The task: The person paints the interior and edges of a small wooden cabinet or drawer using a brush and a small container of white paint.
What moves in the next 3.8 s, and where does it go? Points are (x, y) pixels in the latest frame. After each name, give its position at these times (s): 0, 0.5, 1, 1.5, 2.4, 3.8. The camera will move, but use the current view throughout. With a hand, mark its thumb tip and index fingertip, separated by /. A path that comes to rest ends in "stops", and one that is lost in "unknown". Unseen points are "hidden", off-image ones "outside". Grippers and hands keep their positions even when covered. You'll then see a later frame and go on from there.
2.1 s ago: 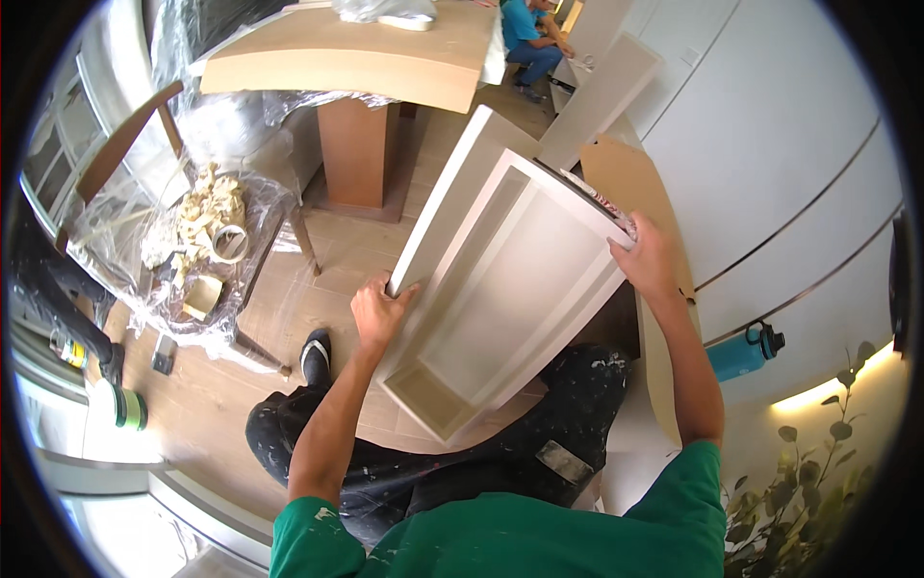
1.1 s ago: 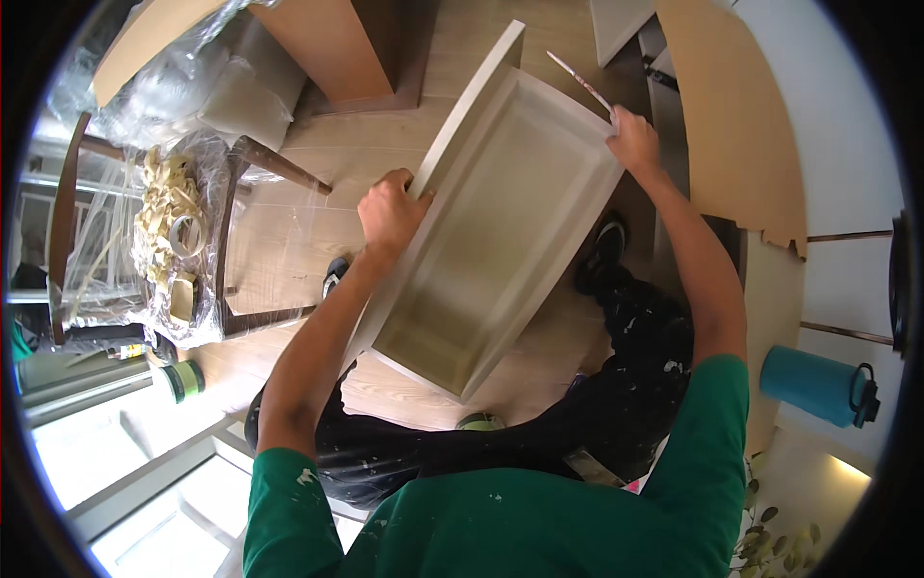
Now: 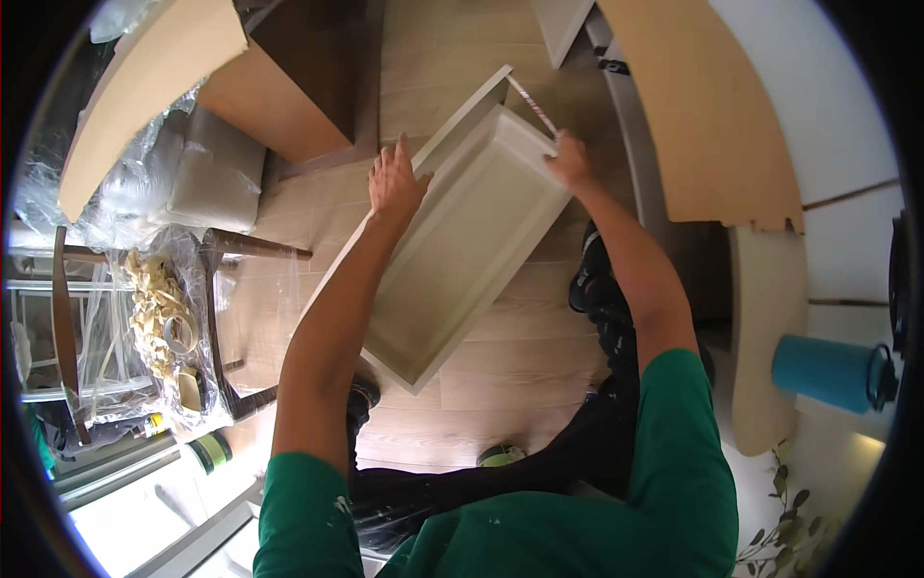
white wooden drawer: (448, 238) (429, 259) stops
thin red-handled paintbrush: (540, 113) (506, 240) (580, 289) (601, 257) (580, 319) (509, 446)
small square paint container: (189, 390) (189, 390) (189, 390) (193, 374) (238, 404) (337, 450)
left hand: (428, 165)/(408, 152) (394, 415)/(382, 400) (216, 377)/(183, 377) (213, 369)/(164, 374) (275, 403)/(203, 369) (387, 457)/(292, 391)
right hand: (541, 158)/(557, 143) (520, 272)/(531, 281) (567, 277)/(548, 246) (589, 272)/(574, 235) (586, 306)/(556, 298) (451, 438)/(432, 426)

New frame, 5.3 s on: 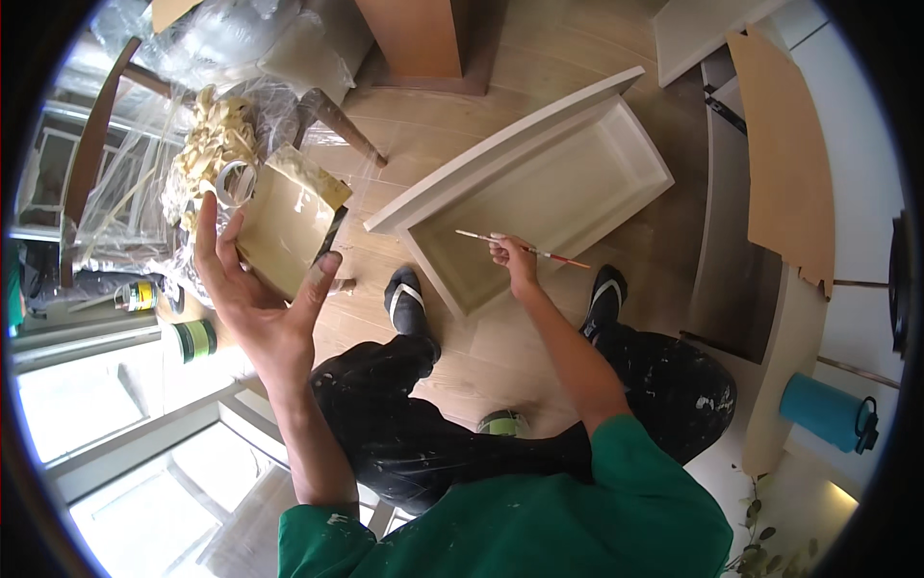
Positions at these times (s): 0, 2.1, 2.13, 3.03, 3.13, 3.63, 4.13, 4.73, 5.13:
thin red-handled paintbrush: (521, 247) (472, 260) (472, 260) (483, 254) (489, 249) (491, 250) (554, 233) (498, 122) (384, 113)
small square paint container: (290, 221) (260, 239) (260, 239) (253, 239) (254, 237) (256, 233) (279, 236) (305, 262) (281, 274)
left hand: (337, 257)/(215, 195) (298, 263)/(196, 217) (298, 263)/(196, 217) (295, 265)/(193, 221) (296, 263)/(194, 217) (292, 260)/(196, 212) (316, 263)/(214, 207) (349, 290)/(236, 224) (322, 297)/(218, 246)
right hand: (499, 238)/(492, 236) (448, 245)/(446, 244) (447, 246)/(445, 244) (461, 238)/(459, 235) (469, 233)/(468, 230) (470, 233)/(467, 231) (537, 217)/(529, 215) (488, 113)/(458, 93) (355, 117)/(337, 105)

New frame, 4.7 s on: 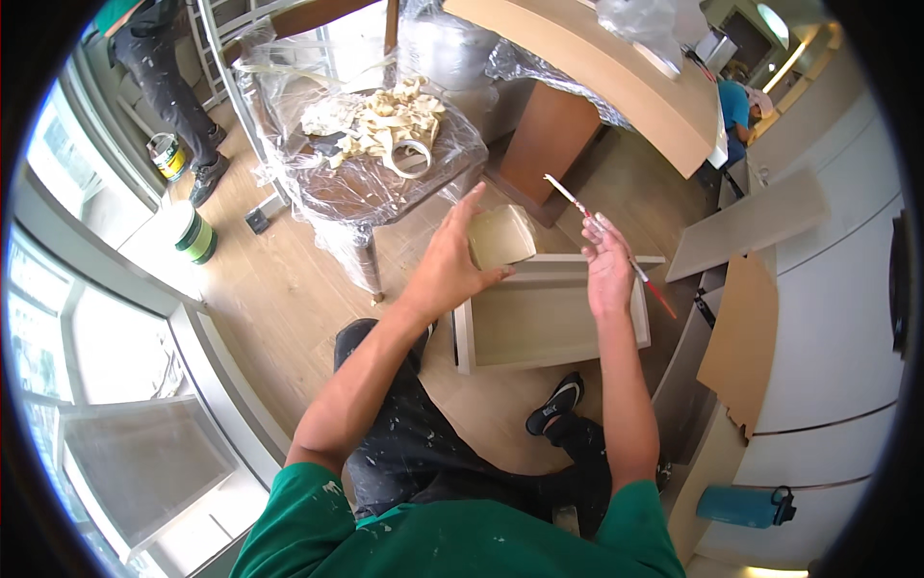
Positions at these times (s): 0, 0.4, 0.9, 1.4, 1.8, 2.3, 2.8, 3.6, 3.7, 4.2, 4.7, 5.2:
thin red-handled paintbrush: (611, 241) (560, 201) (484, 196) (468, 189) (537, 220) (633, 276) (657, 296) (678, 306) (672, 305) (562, 341) (538, 331) (532, 331)
small square paint container: (501, 237) (477, 232) (492, 239) (494, 234) (482, 234) (522, 266) (540, 282) (529, 274) (523, 255) (563, 217) (550, 213) (547, 208)
left hand: (507, 271)/(481, 184) (485, 264)/(446, 182) (501, 273)/(465, 190) (505, 269)/(465, 184) (491, 267)/(453, 182) (521, 303)/(514, 208) (535, 315)/(537, 223) (526, 307)/(521, 224) (524, 287)/(517, 208) (566, 247)/(553, 172) (548, 242)/(544, 170) (544, 238)/(541, 166)
right hand: (611, 234)/(600, 217) (545, 191)/(536, 176) (476, 192)/(471, 181) (474, 193)/(466, 181) (520, 204)/(515, 196) (582, 271)/(577, 265) (614, 292)/(609, 285) (658, 300)/(652, 288) (660, 298)/(654, 287) (560, 327)/(554, 322) (536, 318)/(532, 314) (528, 314)/(524, 309)

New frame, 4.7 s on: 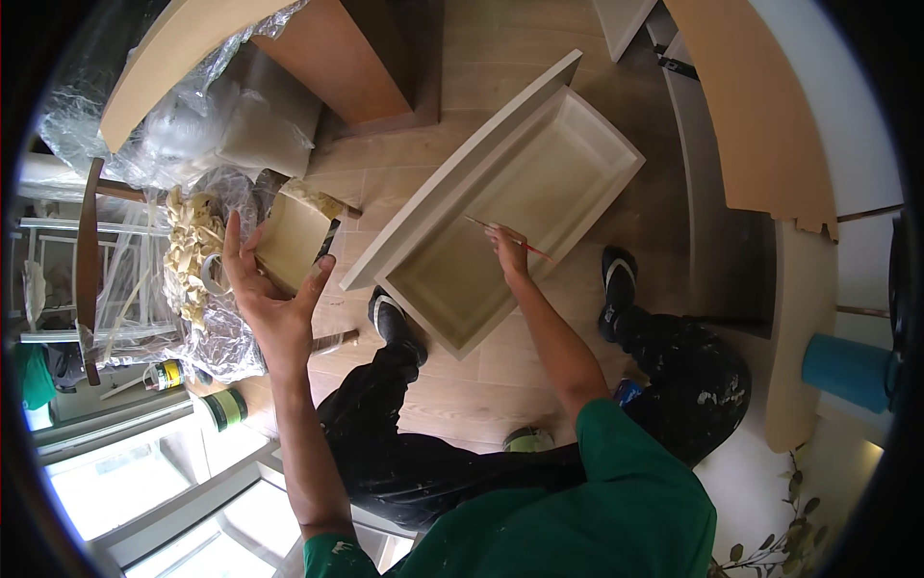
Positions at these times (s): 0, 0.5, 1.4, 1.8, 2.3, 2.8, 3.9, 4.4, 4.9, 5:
thin red-handled paintbrush: (508, 237) (503, 240) (473, 262) (504, 233) (464, 273) (456, 277) (451, 275) (458, 272) (509, 225) (517, 212)
small square paint container: (296, 236) (290, 233) (284, 239) (280, 240) (282, 239) (280, 246) (279, 243) (281, 237) (280, 250) (284, 242)
left hand: (330, 262)/(238, 212) (322, 264)/(233, 213) (316, 265)/(226, 219) (313, 268)/(223, 221) (314, 267)/(223, 222) (311, 271)/(218, 227) (311, 269)/(217, 224) (317, 266)/(220, 217) stops
right hand: (495, 228)/(489, 225) (484, 228)/(478, 225) (453, 254)/(448, 253) (491, 221)/(487, 219) (446, 264)/(442, 261) (434, 276)/(431, 275) (432, 275)/(430, 274) (439, 267)/(436, 266) (490, 219)/(485, 218) (501, 206)/(497, 205)

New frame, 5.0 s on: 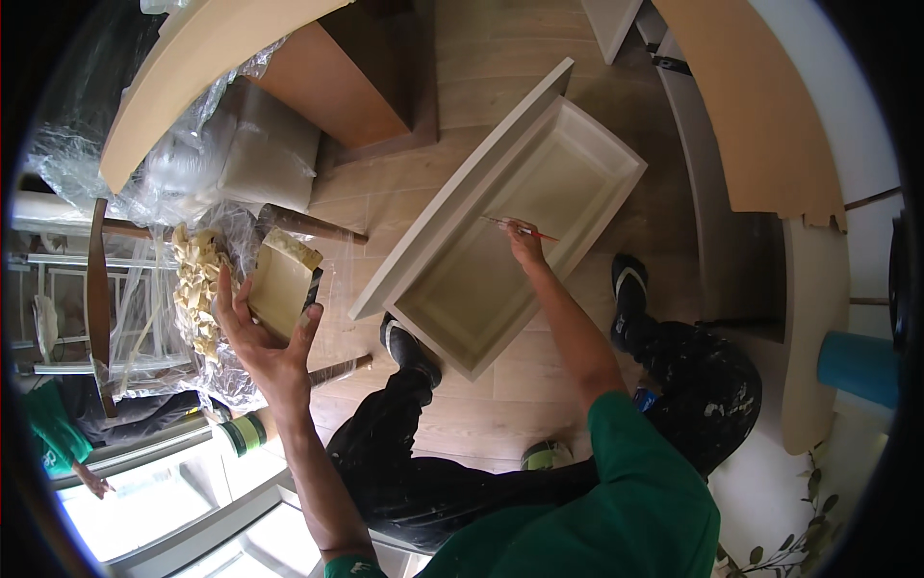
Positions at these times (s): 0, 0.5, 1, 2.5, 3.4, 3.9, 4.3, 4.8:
thin red-handled paintbrush: (521, 228) (506, 236) (626, 171) (776, 286) (582, 201) (564, 187) stops
small square paint container: (284, 285) (297, 265) (378, 280) (448, 375) (326, 311) (328, 293) (323, 303) (321, 306)
left hand: (318, 308)/(225, 266) (332, 294)/(240, 247) (419, 312)/(308, 240) (480, 413)/(364, 294) (366, 341)/(259, 278) (372, 324)/(259, 272) (369, 329)/(255, 280) (364, 330)/(255, 284)
right hand: (505, 223)/(501, 222) (494, 228)/(489, 230) (584, 165)/(578, 165) (655, 341)/(638, 305) (566, 194)/(558, 192) (551, 179)/(545, 176) (542, 184)/(538, 184) (546, 176)/(543, 174)

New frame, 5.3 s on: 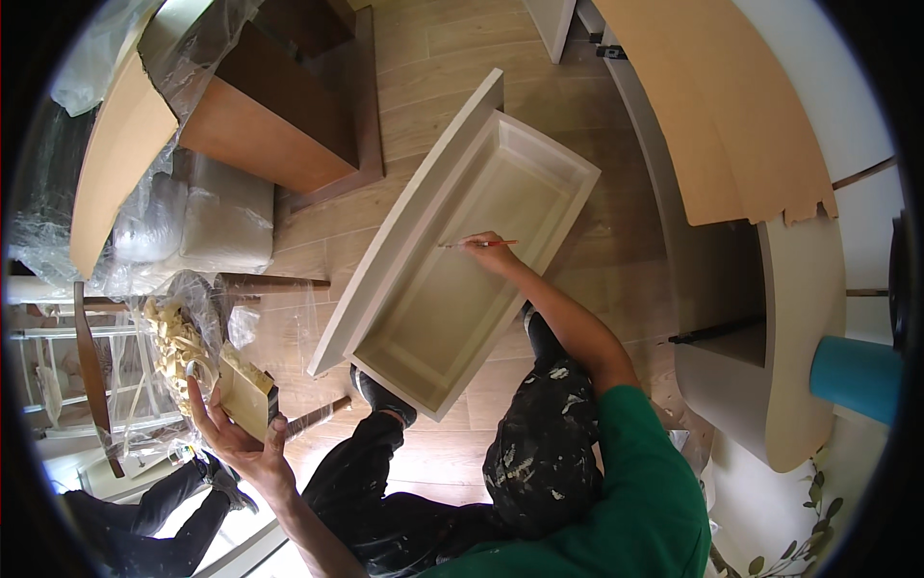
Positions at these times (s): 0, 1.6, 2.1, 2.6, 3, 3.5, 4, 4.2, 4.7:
thin red-handled paintbrush: (478, 243) (585, 288) (514, 443) (558, 446) (584, 428) (593, 243) (536, 186) (530, 178) (518, 171)
small square paint container: (245, 393) (308, 394) (378, 439) (352, 444) (354, 433) (284, 396) (259, 392) stops
left hand: (282, 414)/(193, 377) (347, 427)/(236, 362) (412, 463)/(289, 378) (396, 475)/(272, 385) (394, 463)/(279, 375) (325, 425)/(225, 366) (288, 426)/(207, 363) (294, 423)/(210, 360) (292, 416)/(210, 359)
right hand: (462, 246)/(460, 245) (544, 297)/(525, 280) (431, 456)/(432, 428) (468, 450)/(462, 416) (491, 441)/(480, 403) (569, 232)/(548, 224) (528, 183)/(525, 175) (523, 174)/(523, 167) (514, 170)/(514, 164)

